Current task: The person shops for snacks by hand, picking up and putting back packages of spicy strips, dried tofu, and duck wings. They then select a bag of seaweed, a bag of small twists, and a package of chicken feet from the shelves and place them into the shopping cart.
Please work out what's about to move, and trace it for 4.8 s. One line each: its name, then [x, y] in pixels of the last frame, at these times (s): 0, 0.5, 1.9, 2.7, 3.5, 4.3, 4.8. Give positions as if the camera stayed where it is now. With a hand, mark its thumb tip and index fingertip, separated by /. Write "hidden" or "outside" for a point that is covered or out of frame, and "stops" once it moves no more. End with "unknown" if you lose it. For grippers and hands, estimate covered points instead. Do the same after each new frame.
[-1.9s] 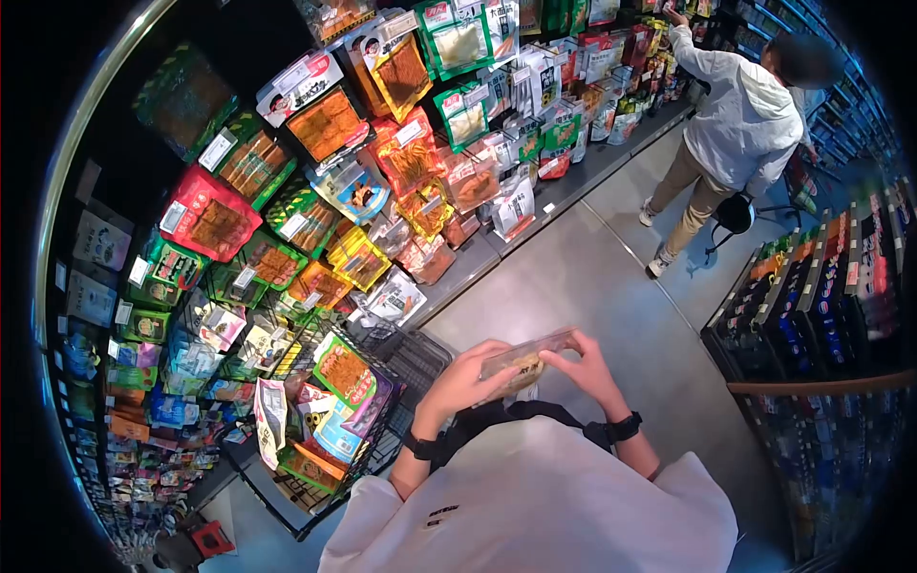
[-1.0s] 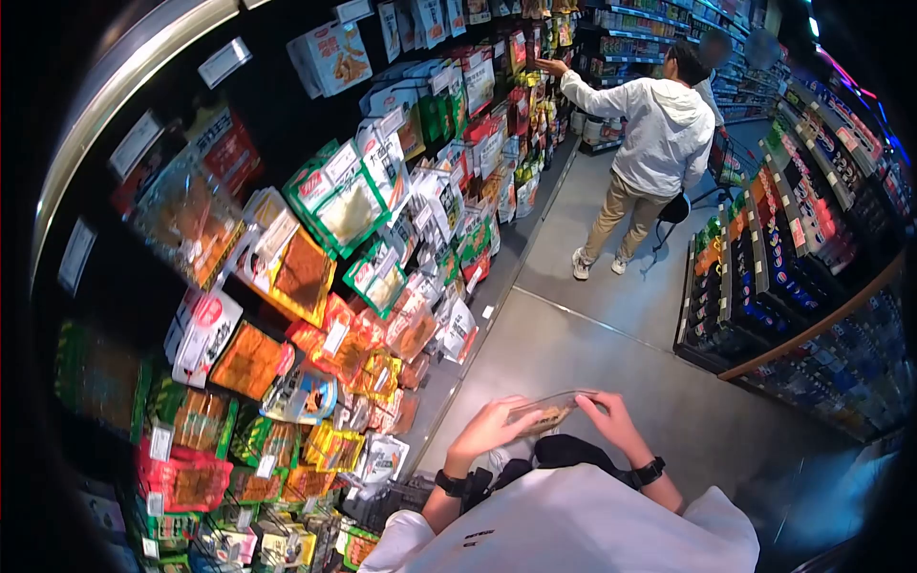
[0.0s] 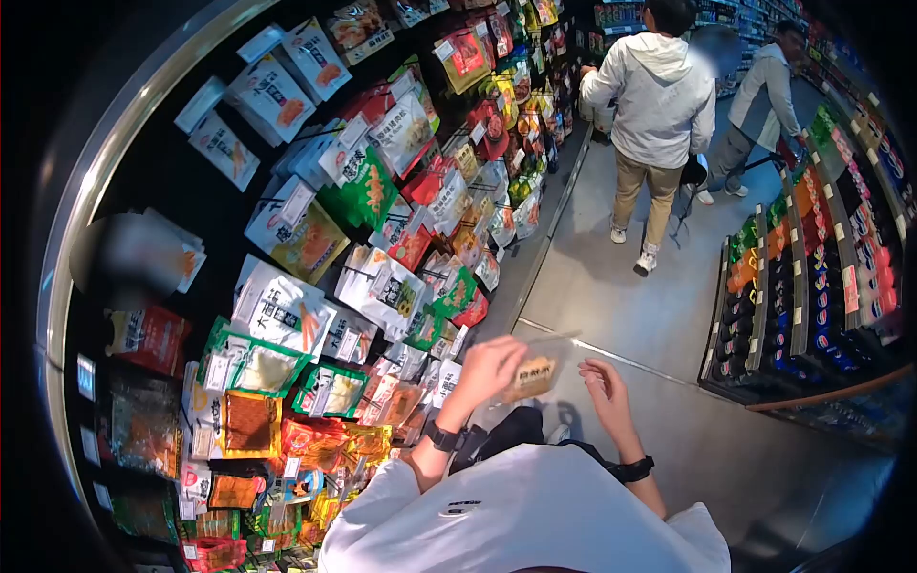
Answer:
clear packet of tan snacks: [534, 368] [505, 208] [480, 130] [461, 132] [470, 133] hidden hidden
left hand: [522, 351]/[523, 349] [497, 203]/[500, 208] [467, 144]/[468, 146] [458, 148]/[455, 151] [496, 203]/[496, 206] [656, 568]/outside outside
right hand: [590, 375]/[586, 365] [585, 240]/[577, 243] [552, 119]/[550, 128] [538, 124]/[535, 133] [544, 142]/[544, 150] [528, 418]/[538, 419] [347, 483]/[346, 497]

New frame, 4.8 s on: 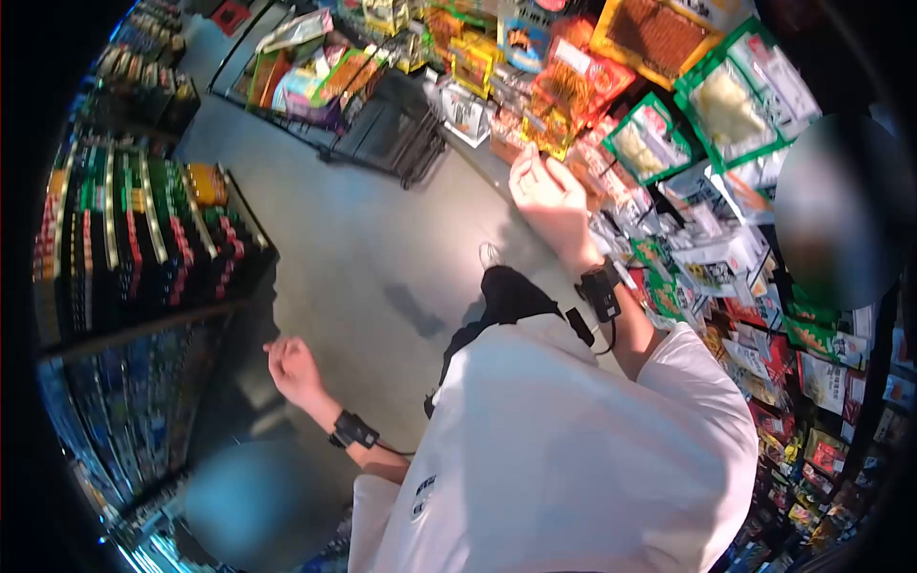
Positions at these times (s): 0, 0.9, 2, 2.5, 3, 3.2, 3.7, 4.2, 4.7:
green and black duck wing bag: hidden hidden hidden [328, 59] [282, 44] [282, 29] [268, 61] [297, 116] [319, 119]
left hand: [270, 355]/[263, 350] [211, 127]/[219, 124] [198, 189]/[204, 190] [198, 183]/[204, 183] [195, 174]/[201, 173] [191, 164]/[197, 162] [233, 107]/[236, 97] [286, 125]/[301, 111] [298, 121]/[309, 121]
right hand: [558, 159]/[534, 145] [217, 171]/[219, 205] [330, 61]/[330, 59] [316, 69]/[319, 72] [295, 41]/[301, 39] [293, 25]/[299, 26] [282, 52]/[291, 51] [311, 99]/[323, 92] [291, 176]/[311, 169]

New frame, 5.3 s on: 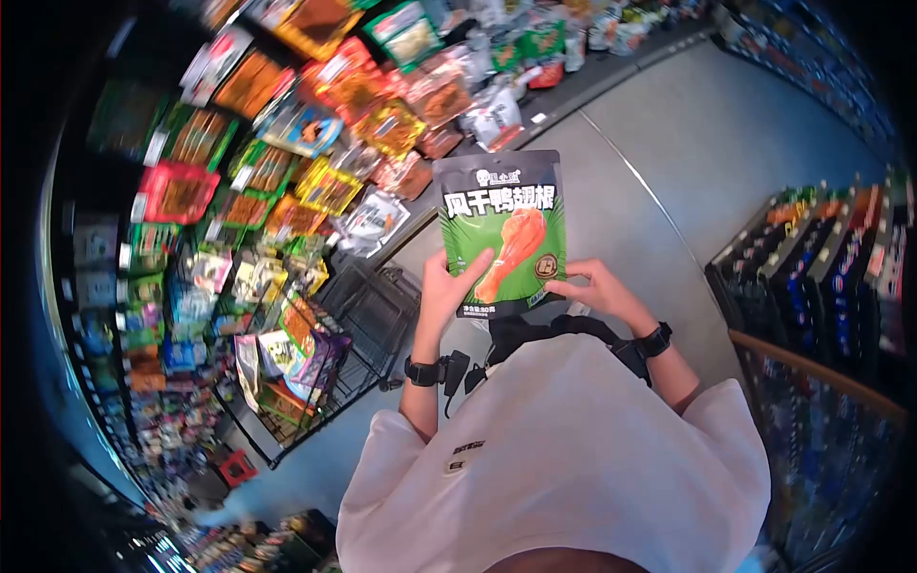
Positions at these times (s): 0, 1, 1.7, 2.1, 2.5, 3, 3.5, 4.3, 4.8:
green and black duck wing bag: [503, 232] [766, 82] [789, 39] outside outside outside outside stops
left hand: [488, 258]/[485, 247] [754, 78]/[747, 77] [787, 35]/[779, 26] outside outside outside outside stops
right hand: [550, 289]/[545, 281] [772, 116]/[769, 111] [803, 68]/[799, 68] [799, 53]/[795, 53] [796, 26]/[792, 26] [798, 15]/[795, 15] outside outside outside

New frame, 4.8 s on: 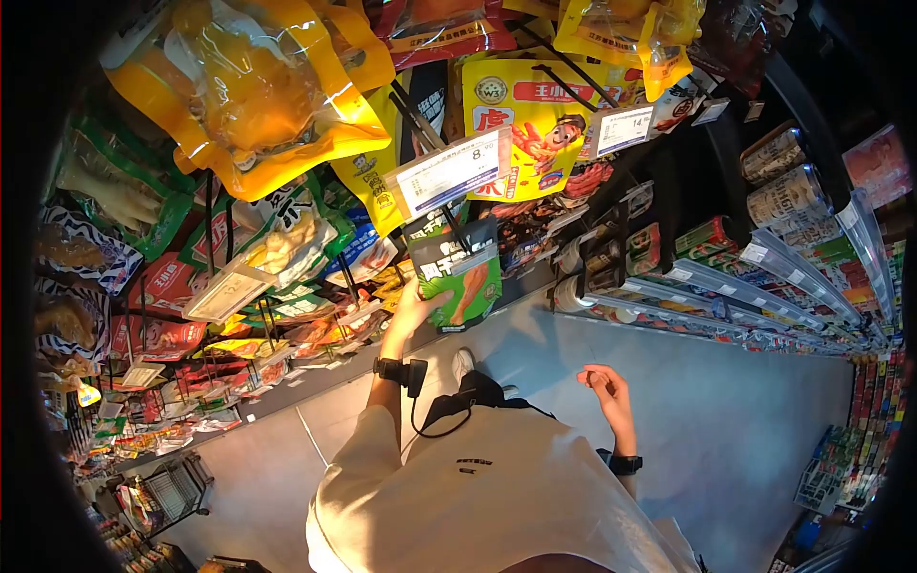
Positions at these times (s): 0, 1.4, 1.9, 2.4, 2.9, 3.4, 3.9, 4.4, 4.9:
green and black duck wing bag: [457, 275] [440, 234] [440, 234] hidden hidden hidden hidden hidden hidden
left hand: [450, 297]/[444, 273] [470, 443]/[456, 435] [419, 556]/[414, 551] outside outside outside [178, 560]/[181, 558] [148, 546]/[152, 544] [145, 516]/[148, 516]
right hand: [594, 374]/[586, 368] [619, 386]/[610, 387] [450, 501]/[445, 501] [326, 533]/[331, 533] [206, 528]/[210, 528] [175, 541]/[178, 541] [154, 521]/[158, 522] [133, 504]/[135, 505] [129, 500]/[131, 501]

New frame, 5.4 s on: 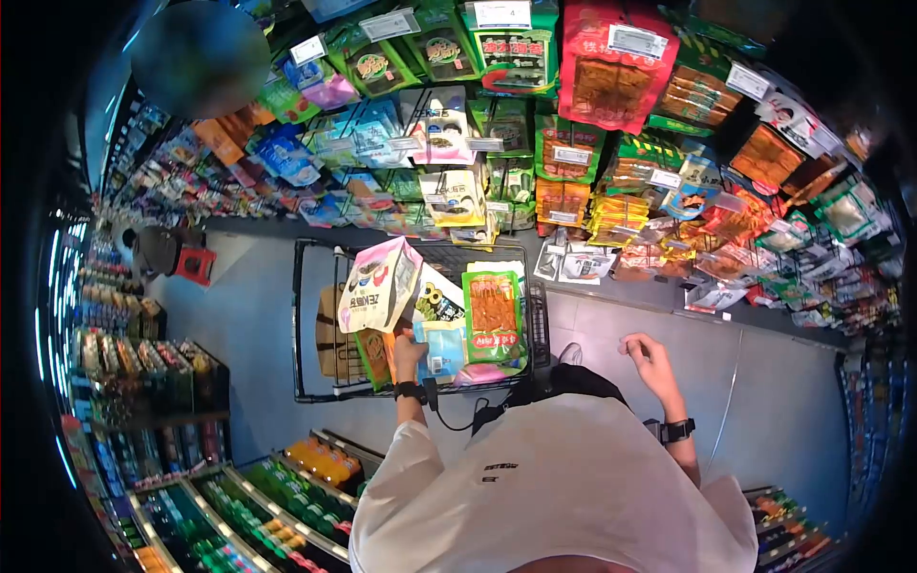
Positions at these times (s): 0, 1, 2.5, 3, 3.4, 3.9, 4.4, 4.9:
blue and cream bag of small twists: [441, 348] [663, 419] [690, 251] [702, 228] [702, 229] [699, 231] [693, 218] [689, 209]
left hand: [424, 344]/[415, 342] [650, 459]/[678, 461] [693, 253]/[684, 250] [703, 230]/[695, 227] [703, 230]/[697, 227] [699, 231]/[693, 230] [695, 212]/[690, 208] [677, 207]/[666, 205]
right hand: [631, 343]/[624, 345] [690, 430]/[665, 420] [772, 336]/[761, 338] [773, 301]/[762, 305] [770, 293]/[761, 297] [767, 295]/[755, 299] [765, 309]/[752, 312] [775, 324]/[764, 325]

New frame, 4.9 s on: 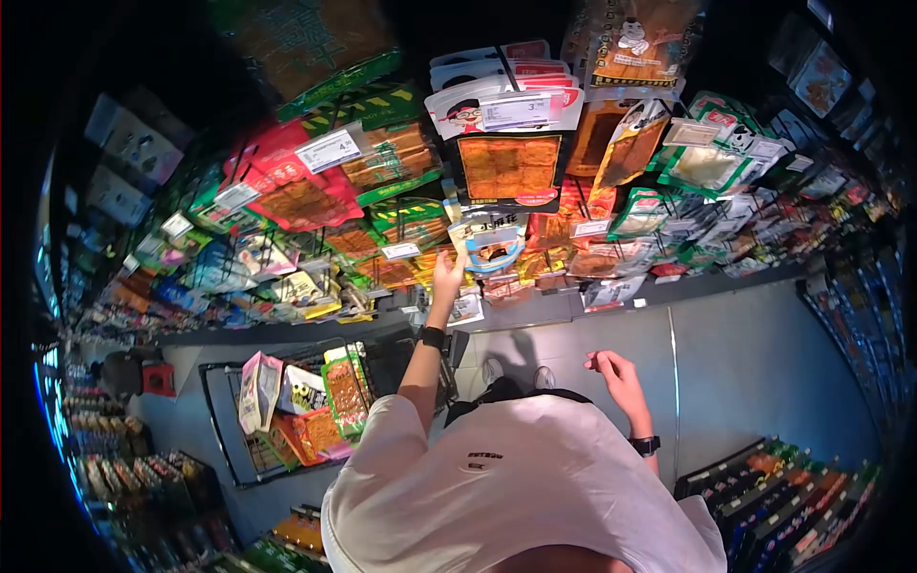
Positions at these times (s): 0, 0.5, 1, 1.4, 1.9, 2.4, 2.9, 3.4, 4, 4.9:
green packet of spicy strips: [345, 393] [345, 393] [345, 393] [345, 393] [348, 400] [360, 401] [299, 426] [254, 418] [347, 457] [408, 409]
left hand: [462, 253]/[456, 252] [394, 400]/[399, 396] [344, 536]/[352, 530] [337, 546]/[342, 539] [346, 556]/[353, 551] [369, 559]/[377, 553] [352, 557]/[359, 551] [302, 523]/[308, 519] [311, 477]/[312, 474] [376, 410]/[381, 400]
right hand: [601, 356]/[590, 358] [569, 371]/[563, 373] [416, 477]/[420, 475] [358, 481]/[359, 477] [315, 407]/[311, 404] [336, 413]/[332, 396] [279, 411]/[275, 414] [247, 408]/[244, 404] [345, 472]/[341, 462] [436, 433]/[433, 415]

